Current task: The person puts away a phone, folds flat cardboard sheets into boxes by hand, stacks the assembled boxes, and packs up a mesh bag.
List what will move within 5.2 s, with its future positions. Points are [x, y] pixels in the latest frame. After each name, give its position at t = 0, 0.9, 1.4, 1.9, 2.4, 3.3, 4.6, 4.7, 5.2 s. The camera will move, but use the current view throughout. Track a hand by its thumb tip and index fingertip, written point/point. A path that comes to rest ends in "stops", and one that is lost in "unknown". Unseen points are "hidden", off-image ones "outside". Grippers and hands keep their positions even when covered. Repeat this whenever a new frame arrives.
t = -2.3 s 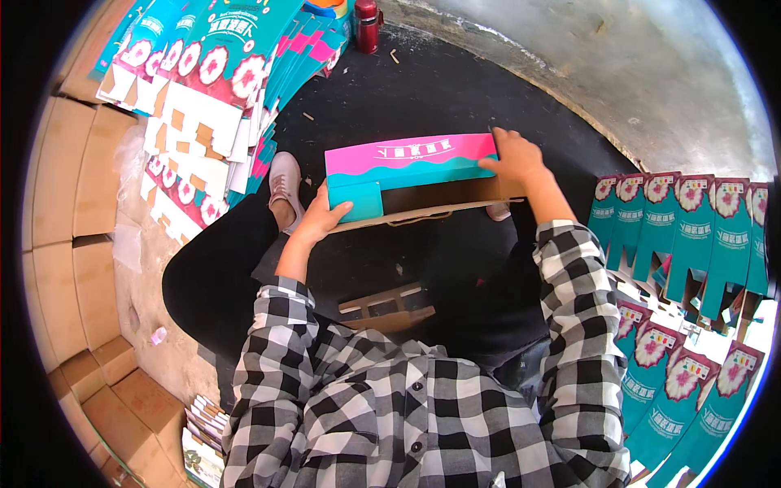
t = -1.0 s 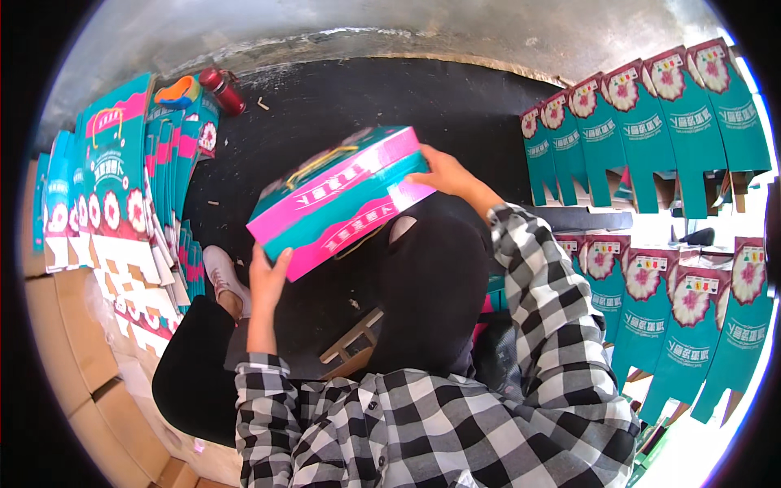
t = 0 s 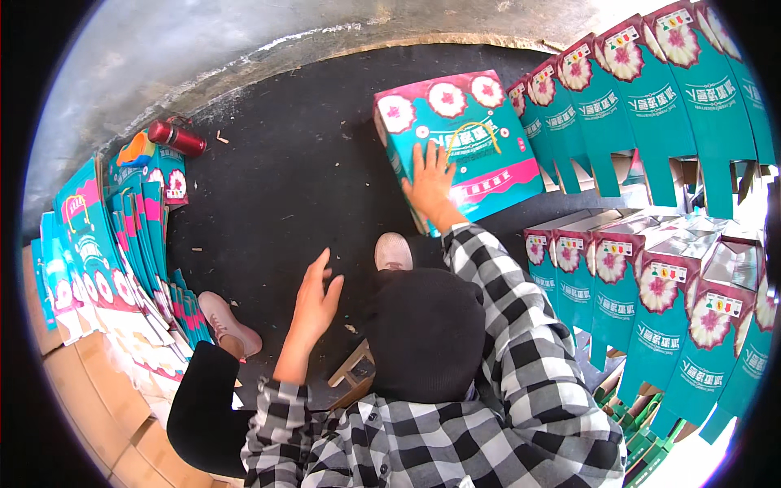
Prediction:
teal and pink cardboard box: [456, 146] [482, 152] stops
teal and pink cardboard box: [90, 250] [90, 250] [90, 250] [129, 316] [119, 314] [137, 332] [280, 288] [270, 288] [278, 301]
left hand: [338, 281]/[325, 251] [192, 379]/[193, 367] [179, 318]/[186, 304] [175, 316]/[182, 299] [152, 329]/[159, 314] [130, 403]/[117, 386] [268, 322]/[219, 288] [267, 345]/[228, 315] [298, 358]/[277, 327]
right hand: [406, 181]/[418, 144] [329, 377]/[283, 360] [335, 369]/[317, 344] [335, 369]/[317, 344] [340, 362]/[323, 340] [281, 259]/[272, 171] [307, 192]/[311, 195] [320, 165]/[321, 172] [304, 164]/[313, 142]

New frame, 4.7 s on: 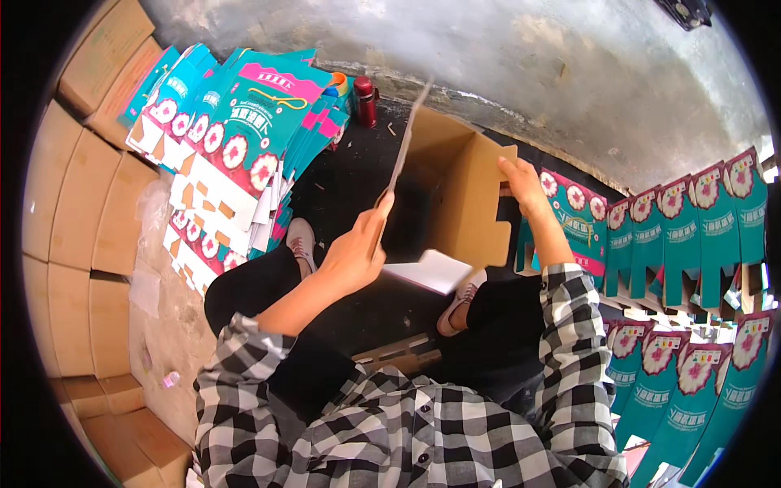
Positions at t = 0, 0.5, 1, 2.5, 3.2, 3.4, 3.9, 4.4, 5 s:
teal and pink cardboard box: [442, 195] [437, 210] [441, 217] [396, 201] [399, 208] [400, 217] [398, 200] [365, 171] [371, 143]
left hand: [379, 245]/[385, 193] [383, 279]/[405, 234] [403, 299]/[416, 256] [375, 253]/[369, 230] [316, 223]/[304, 211] [298, 225]/[312, 227] [303, 206]/[326, 210] [289, 190]/[283, 192] [436, 244]/[449, 208]
right hand: [500, 157]/[491, 163] [488, 151]/[498, 143] [485, 155]/[489, 126] [444, 202]/[439, 183] [468, 155]/[471, 152] [474, 154]/[471, 162] [469, 143]/[475, 152] [445, 127]/[454, 111] [544, 400]/[548, 409]

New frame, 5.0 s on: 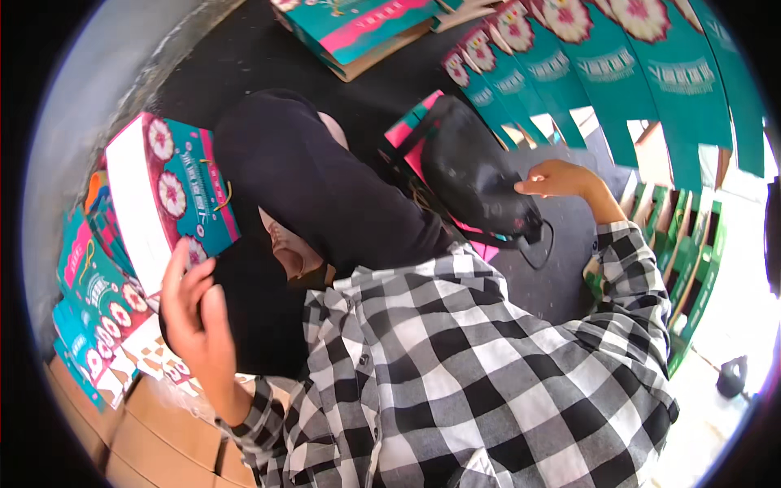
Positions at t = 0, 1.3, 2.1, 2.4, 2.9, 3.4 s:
black mesh bag: [473, 171] outside hidden hidden hidden hidden
right hand: [522, 188]/[538, 187] outside unknown

